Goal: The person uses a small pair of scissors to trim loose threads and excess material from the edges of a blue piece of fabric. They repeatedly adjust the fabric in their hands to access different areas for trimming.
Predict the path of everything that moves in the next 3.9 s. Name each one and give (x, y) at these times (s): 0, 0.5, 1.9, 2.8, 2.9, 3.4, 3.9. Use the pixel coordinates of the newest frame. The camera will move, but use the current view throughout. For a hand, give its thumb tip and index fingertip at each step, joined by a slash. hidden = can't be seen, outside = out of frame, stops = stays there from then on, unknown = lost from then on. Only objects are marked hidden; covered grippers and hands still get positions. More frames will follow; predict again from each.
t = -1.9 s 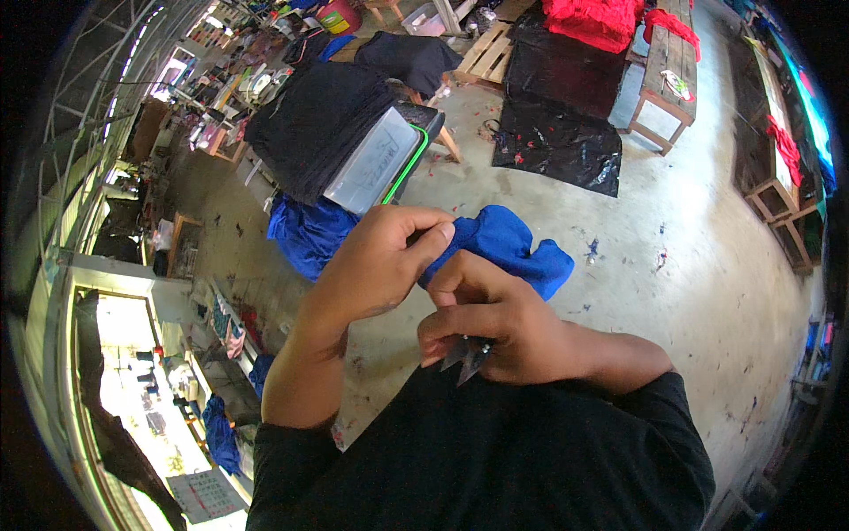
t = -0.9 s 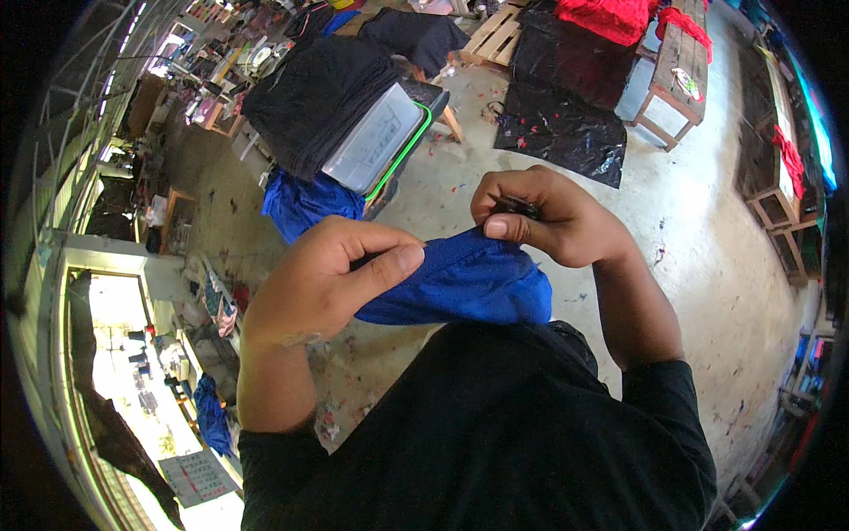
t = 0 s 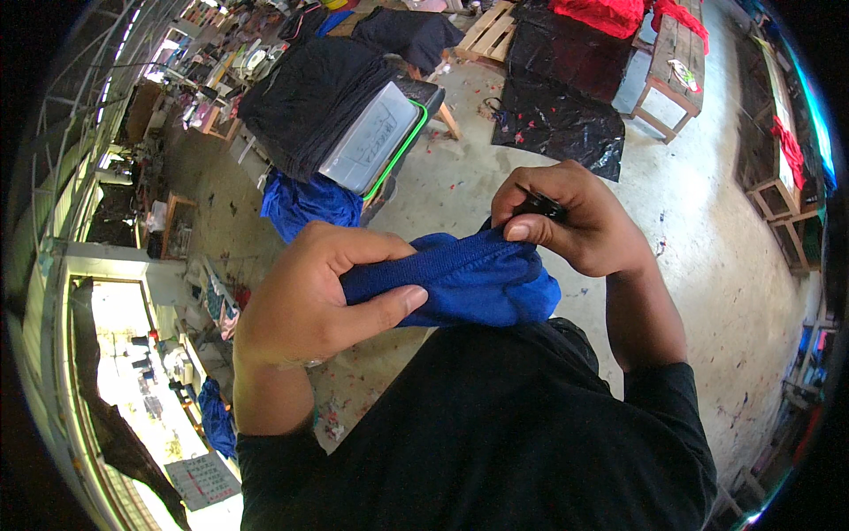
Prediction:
blue fabric garment: (464, 279) (464, 279) (499, 229) (488, 242) stops
small black thread scissors: (540, 206) (535, 202) (520, 262) (529, 270) stops
left hand: (419, 296)/(411, 281) (431, 308)/(422, 288) (452, 277)/(461, 247) (421, 304)/(450, 253) (422, 307)/(453, 255) (413, 313)/(462, 261) (413, 314)/(462, 266)
right hand: (506, 234)/(506, 225) (497, 236)/(498, 227) (539, 243)/(485, 285) (561, 243)/(486, 293) (558, 247)/(485, 295) (555, 256)/(489, 305) (558, 251)/(494, 303)

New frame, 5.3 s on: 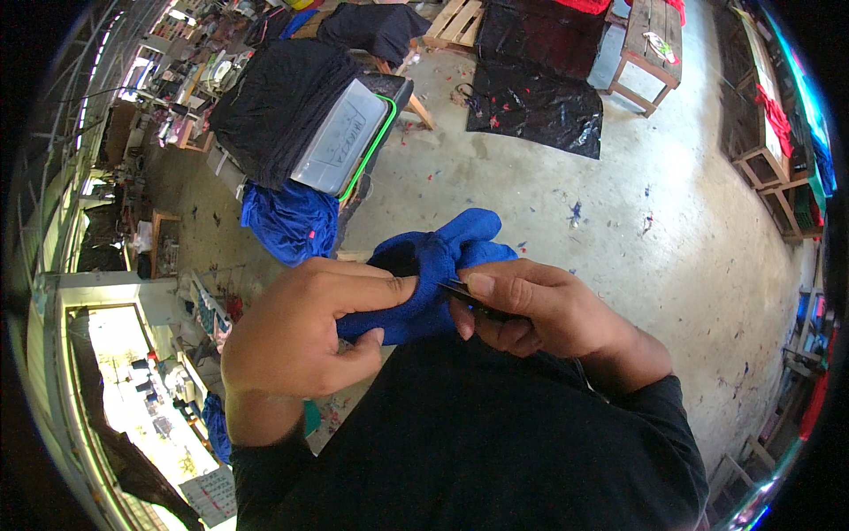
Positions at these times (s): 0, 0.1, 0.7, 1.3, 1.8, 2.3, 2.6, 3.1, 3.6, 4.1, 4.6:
blue fabric garment: (430, 269) (431, 272) (431, 302) (448, 299) (444, 280) (449, 287) (451, 288) (452, 285) (441, 276) (407, 258) (374, 231)
small black thread scissors: (471, 299) (472, 301) (510, 271) (522, 233) (484, 286) (441, 341) (444, 343) (445, 339) (437, 325) (414, 303) (380, 277)
left hand: (371, 339)/(410, 290) (375, 341)/(413, 292) (381, 350)/(414, 295) (395, 357)/(395, 324) (383, 336)/(399, 266) (389, 348)/(397, 240) (393, 349)/(400, 238) (396, 342)/(403, 231) (397, 331)/(395, 221) (370, 312)/(368, 211) (339, 283)/(345, 192)
right hand: (475, 271)/(464, 334) (473, 273)/(474, 335) (474, 312)/(461, 267) (477, 262)/(482, 235) (481, 333)/(455, 328) (457, 319)/(417, 362) (458, 324)/(417, 363) (461, 319)/(419, 358) (449, 304)/(425, 352) (424, 278)/(395, 328) (388, 252)/(366, 302)

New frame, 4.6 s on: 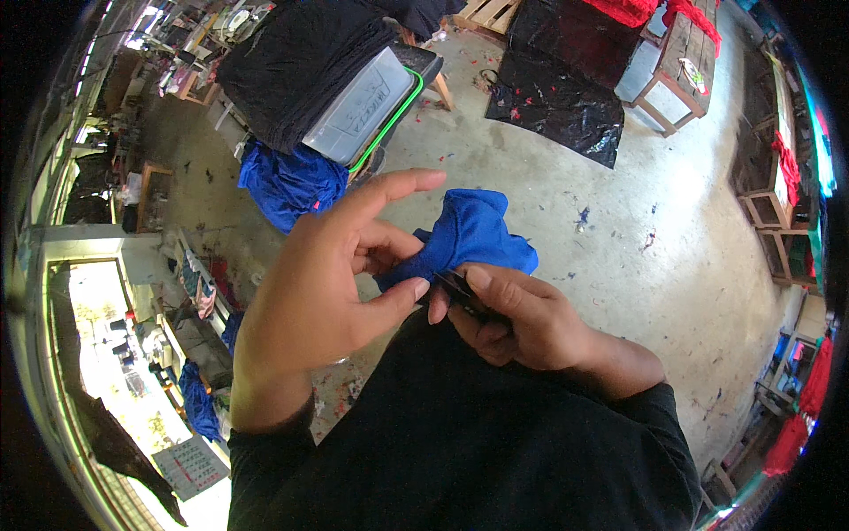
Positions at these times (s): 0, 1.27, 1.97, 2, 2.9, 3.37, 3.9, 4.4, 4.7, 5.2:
blue fabric garment: (464, 238) (313, 205) (337, 148) (350, 146) (522, 50) (550, 48) (546, 55) (545, 89) (527, 112) (494, 182)
small black thread scissors: (462, 291) (351, 152) (377, 91) (393, 83) (541, 83) (565, 85) (568, 95) (587, 100) (599, 103) (544, 144)
left hand: (411, 294)/(428, 181) (268, 221)/(297, 146) (308, 166)/(322, 156) (312, 160)/(327, 151) (502, 65)/(497, 72) (537, 61)/(534, 69) (539, 72)/(536, 80) (524, 97)/(515, 112) (512, 104)/(509, 121) (482, 184)/(486, 191)
right hand: (479, 264)/(437, 317) (331, 178)/(323, 160) (342, 111)/(345, 107) (365, 99)/(362, 106) (544, 85)/(526, 101) (569, 87)/(553, 104) (570, 98)/(555, 113) (593, 121)/(580, 135) (558, 145)/(549, 101) (525, 162)/(514, 149)

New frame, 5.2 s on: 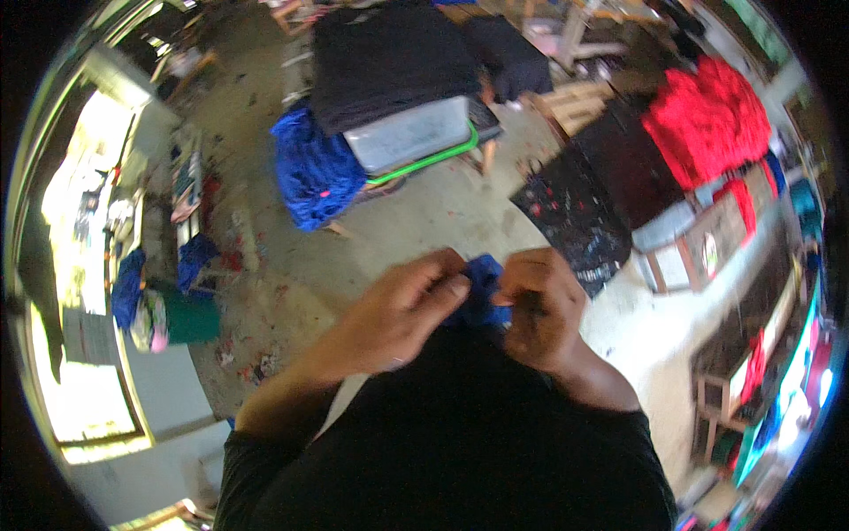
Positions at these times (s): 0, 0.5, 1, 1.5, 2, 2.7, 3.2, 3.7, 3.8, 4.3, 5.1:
blue fabric garment: (478, 292) (357, 385) (263, 411) (315, 423) (374, 397) (400, 392) (374, 379) (363, 394) (359, 397) (352, 407) (340, 404)
small black thread scissors: (529, 293) (440, 310) (513, 83) (336, 385) (359, 393) (402, 406) (381, 395) (416, 410) (416, 407) (415, 403) (414, 349)
left hand: (467, 290)/(467, 294) (367, 380)/(383, 389) (270, 418)/(284, 414) (302, 430)/(304, 415) (350, 403)/(351, 383) (380, 412)/(374, 407) (366, 406)/(359, 400) (358, 404)/(354, 397) (354, 407)/(351, 398) (333, 399)/(340, 399) (330, 403)/(338, 396)
right hand: (510, 289)/(506, 281) (419, 306)/(425, 306) (437, 129)/(433, 110) (323, 406)/(315, 397) (410, 420)/(393, 415) (395, 420)/(396, 430) (378, 407)/(379, 420) (365, 426)/(372, 392) (368, 417)/(372, 393) (373, 411)/(380, 390) (384, 348)/(383, 352)

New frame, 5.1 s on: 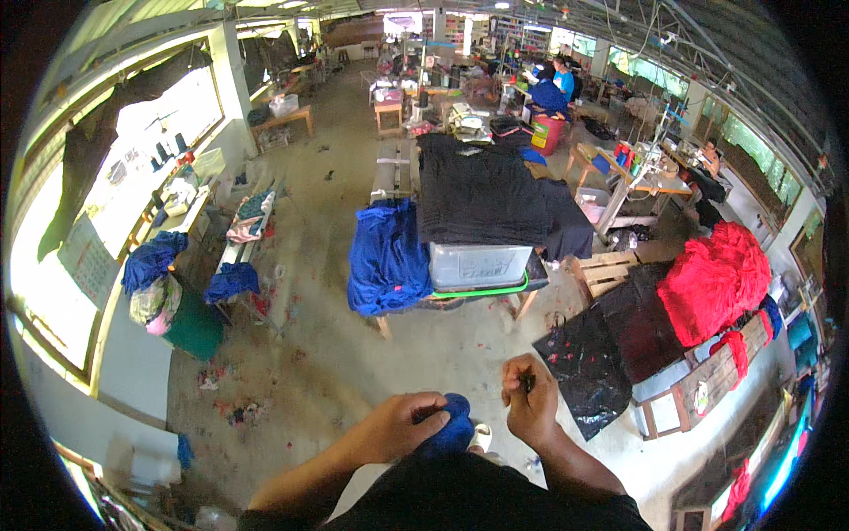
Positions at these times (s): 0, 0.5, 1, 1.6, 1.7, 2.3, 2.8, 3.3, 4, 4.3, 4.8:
blue fabric garment: (451, 425) (445, 437) (443, 435) (443, 444) (450, 443) (464, 443) (468, 444) (447, 460) (428, 463) (423, 463) (432, 465)
small black thread scissors: (527, 385) (525, 408) (522, 433) (492, 473) (493, 476) (508, 482) (483, 482) (480, 488) (471, 499) (468, 490) (463, 475)
left hand: (447, 420)/(445, 421) (431, 435)/(430, 433) (394, 461)/(411, 448) (420, 496)/(425, 474) (427, 492)/(434, 471) (448, 477)/(446, 472) (461, 446)/(447, 461) (407, 423)/(412, 437) (396, 491)/(393, 473) (376, 483)/(363, 479) (392, 457)/(382, 453)
right hand: (500, 386)/(504, 385) (606, 318)/(603, 315) (492, 456)/(490, 440) (474, 480)/(478, 468) (476, 482)/(481, 471) (498, 490)/(493, 484) (484, 485)/(478, 486) (479, 496)/(479, 493) (450, 515)/(451, 494) (437, 490)/(446, 488) (430, 490)/(436, 487)

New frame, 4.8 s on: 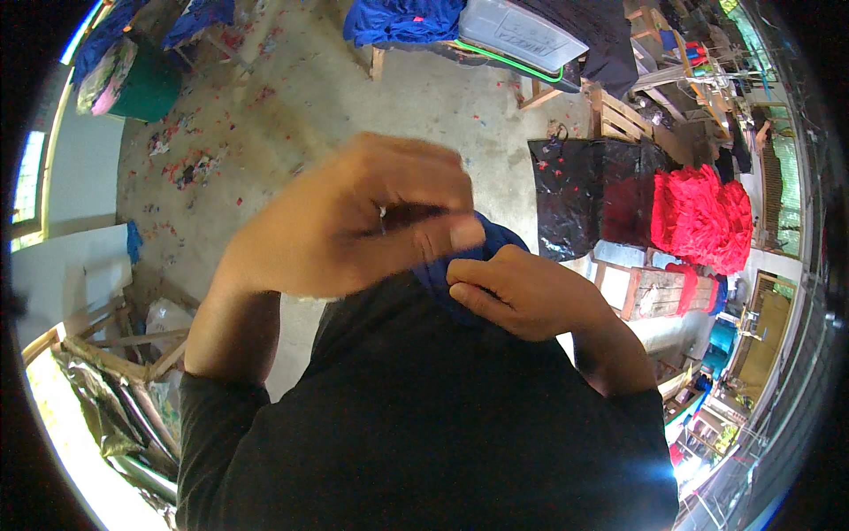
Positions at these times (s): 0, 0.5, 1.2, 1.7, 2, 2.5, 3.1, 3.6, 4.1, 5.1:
blue fabric garment: (464, 255) (459, 229) (536, 119) (689, 72) (677, 64) (623, 55) (564, 98) (533, 91) (575, 116) (610, 178)
small black thread scissors: (515, 285) (510, 258) (644, 108) (736, 44) (720, 42) (692, 44) (640, 41) (634, 50) (654, 100) (704, 147)
left hand: (456, 240)/(430, 227) (425, 223)/(433, 197) (509, 86)/(512, 85) (651, 20)/(637, 12) (634, 24)/(644, 10) (580, 8)/outside (529, 79)/(495, 52) (491, 62)/(480, 47) (494, 87)/(532, 54) (593, 167)/(589, 136)
right hand: (458, 298)/(460, 292) (487, 291)/(481, 262) (594, 112)/(591, 97) (718, 43)/(710, 49) (691, 38)/(703, 30) (655, 20)/(685, 20) (583, 27)/outside (578, 51)/(587, 10) (591, 63)/(614, 37) (634, 149)/(667, 122)

